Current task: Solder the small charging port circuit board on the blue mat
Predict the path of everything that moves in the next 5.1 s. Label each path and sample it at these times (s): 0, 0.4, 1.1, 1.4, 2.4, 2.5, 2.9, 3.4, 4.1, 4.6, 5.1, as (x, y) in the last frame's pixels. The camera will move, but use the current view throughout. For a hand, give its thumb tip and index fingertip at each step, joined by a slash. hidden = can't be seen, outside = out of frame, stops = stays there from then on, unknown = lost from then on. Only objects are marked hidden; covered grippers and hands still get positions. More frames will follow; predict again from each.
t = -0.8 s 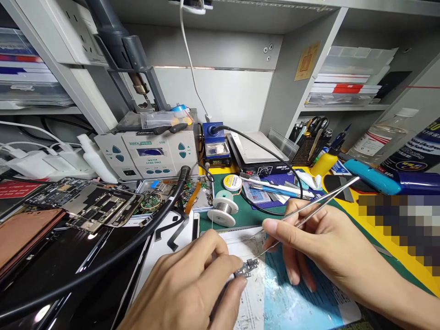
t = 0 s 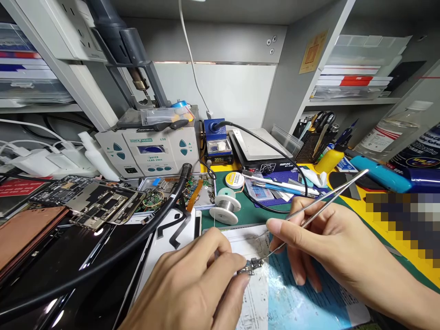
small black charging port circuit board: (250, 266) (250, 265) (249, 264) (249, 264) (249, 264) (249, 263) (250, 264) (249, 276) stops
long metal tweezers: (316, 208) (316, 208) (313, 211) (324, 218) (332, 213) (325, 209) (317, 206) (317, 204) (306, 204) (306, 212) (305, 209)
left hand: (229, 268)/(242, 275) (229, 269)/(242, 276) (231, 268)/(242, 281) (230, 267)/(239, 282) (234, 268)/(242, 281) (232, 268)/(244, 281) (231, 267)/(245, 278) (226, 279)/(244, 281) (224, 273)/(242, 282) unknown
right hand: (260, 223)/(297, 257) (259, 236)/(296, 260) (257, 235)/(291, 264) (263, 230)/(292, 271) (264, 225)/(299, 282) (265, 217)/(297, 268) (263, 213)/(298, 252) (263, 216)/(301, 246) (265, 231)/(286, 248) (263, 267)/(284, 262) (258, 258)/(282, 253)

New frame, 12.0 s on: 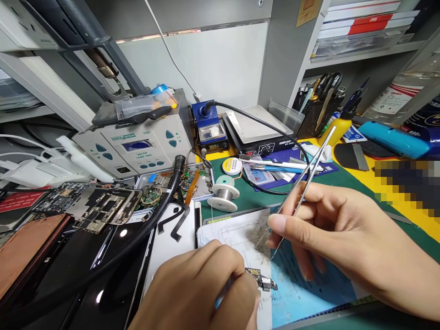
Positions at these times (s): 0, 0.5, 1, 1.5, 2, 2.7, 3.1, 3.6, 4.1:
small black charging port circuit board: hidden (261, 280) (254, 258) (251, 251) (250, 249) (251, 248) (248, 250) (248, 254) (247, 254)
long metal tweezers: (300, 190) (300, 190) (305, 181) stops
right hand: (265, 229)/(292, 236) (266, 235)/(294, 237) (270, 212)/(290, 226) (264, 235)/(286, 230) (262, 227)/(280, 226) (263, 225)/(282, 224) (265, 225)/(284, 223) (263, 214)/(284, 228) (265, 204)/(288, 235)

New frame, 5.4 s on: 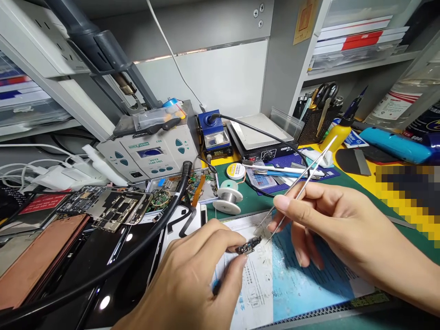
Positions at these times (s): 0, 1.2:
left hand: (229, 254)/(246, 249) (236, 256)/(250, 258)
right hand: (264, 203)/(272, 224) (259, 216)/(277, 230)

